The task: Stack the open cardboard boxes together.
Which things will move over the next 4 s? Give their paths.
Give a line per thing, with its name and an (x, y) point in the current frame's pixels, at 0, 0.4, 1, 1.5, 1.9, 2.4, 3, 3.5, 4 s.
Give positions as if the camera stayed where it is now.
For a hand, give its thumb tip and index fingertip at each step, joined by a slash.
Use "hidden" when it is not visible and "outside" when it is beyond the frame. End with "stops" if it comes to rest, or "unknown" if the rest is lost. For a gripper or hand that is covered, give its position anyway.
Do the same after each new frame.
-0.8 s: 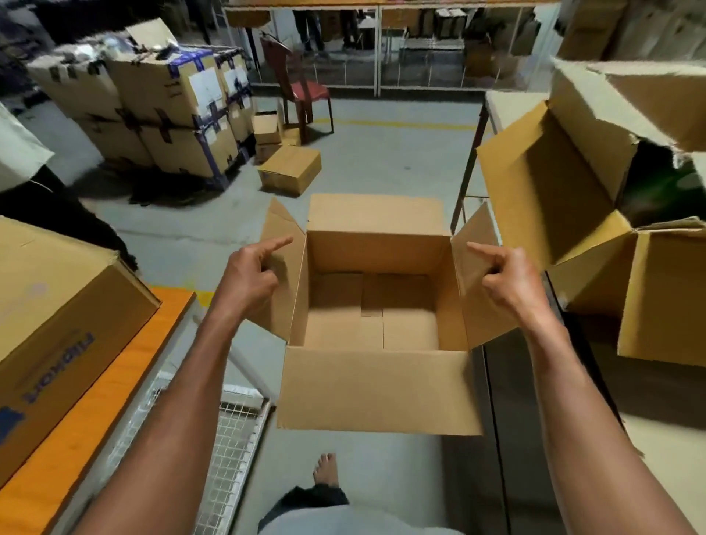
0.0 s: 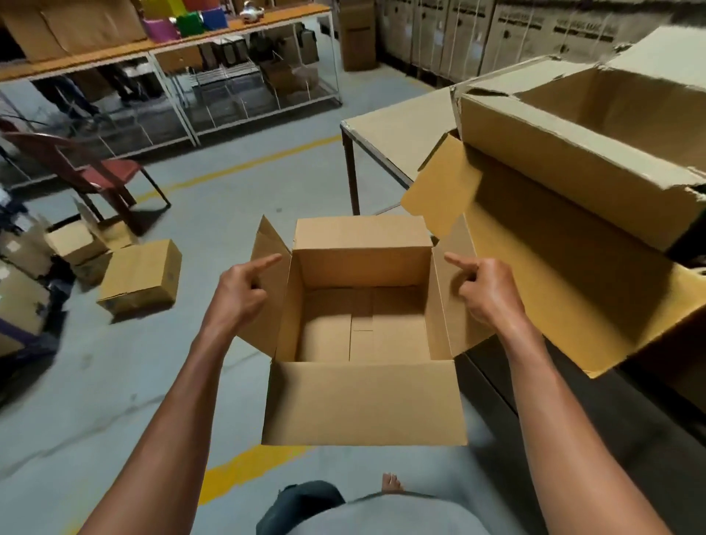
small open brown cardboard box: (362, 320) (340, 276) (333, 248) (365, 182) (415, 79) outside outside outside (631, 88)
left hand: (255, 291)/(275, 252) (264, 228)/(287, 204) (281, 162)/(312, 142) (305, 67)/(341, 26) outside outside outside outside outside
right hand: (470, 288)/(453, 253) (445, 274)/(440, 238) (453, 286)/(470, 242) (588, 215)/(613, 124) outside outside outside outside outside

